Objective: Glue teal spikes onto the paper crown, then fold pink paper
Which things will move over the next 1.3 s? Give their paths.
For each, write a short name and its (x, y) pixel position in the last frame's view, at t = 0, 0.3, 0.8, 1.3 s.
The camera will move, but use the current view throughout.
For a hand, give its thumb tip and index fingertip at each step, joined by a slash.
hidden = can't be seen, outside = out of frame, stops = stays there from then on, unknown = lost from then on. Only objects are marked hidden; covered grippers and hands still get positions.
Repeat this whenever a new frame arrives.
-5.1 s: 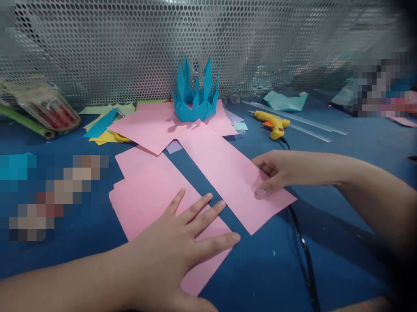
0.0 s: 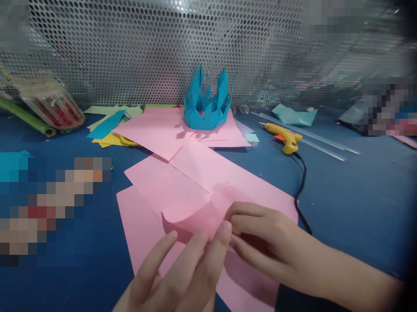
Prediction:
pink paper sheet (folded piece): (199, 221) (199, 221) (204, 229) (203, 227)
left hand: (211, 278)/(219, 248) (211, 278)/(224, 256) (223, 296)/(239, 281) (232, 297)/(236, 276)
right hand: (227, 233)/(232, 255) (222, 231)/(239, 251) (230, 240)/(246, 264) (225, 224)/(239, 240)

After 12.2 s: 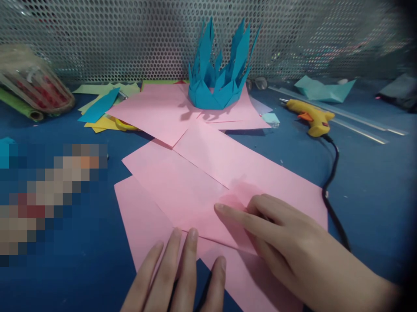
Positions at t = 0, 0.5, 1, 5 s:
pink paper sheet (folded piece): (205, 212) (205, 212) (205, 211) (220, 204)
right hand: (248, 223)/(213, 216) (254, 218)/(224, 225) (243, 210)/(227, 202) (255, 216)/(230, 207)

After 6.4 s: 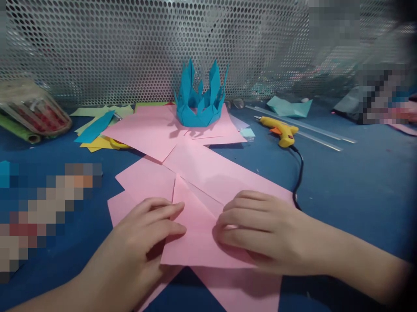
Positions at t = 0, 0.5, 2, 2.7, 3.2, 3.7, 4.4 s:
pink paper sheet (folded piece): (199, 230) (196, 216) (193, 214) (193, 214) (201, 227) (200, 227) (201, 219)
left hand: (176, 242)/(186, 233) (177, 233)/(180, 205) (176, 220)/(183, 179) (178, 234)/(201, 226) (184, 242)/(205, 247) (177, 243)/(204, 254) (180, 230)/(198, 231)
right hand: (228, 239)/(219, 241) (230, 220)/(205, 206) (227, 218)/(209, 226) (224, 221)/(213, 225) (235, 238)/(219, 244) (234, 236)/(218, 248) (231, 230)/(216, 244)

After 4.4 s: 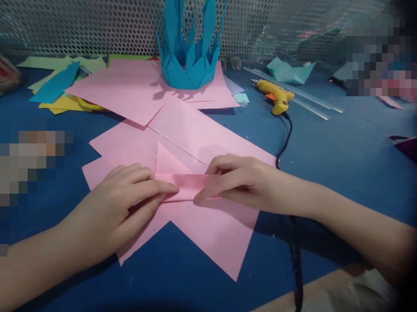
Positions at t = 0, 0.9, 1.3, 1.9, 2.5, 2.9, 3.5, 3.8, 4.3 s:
left hand: (161, 193)/(179, 193) (167, 202)/(182, 177) (177, 211)/(179, 173) (169, 191)/(169, 183) (171, 196)/(172, 176) (170, 192)/(182, 171) (163, 189)/(184, 168) stops
right hand: (212, 190)/(196, 203) (211, 193)/(190, 201) (210, 198)/(190, 204) (213, 194)/(184, 208) (207, 194)/(182, 208) (208, 191)/(183, 205) (208, 194)/(175, 207) (212, 192)/(185, 207) (213, 190)/(191, 200)

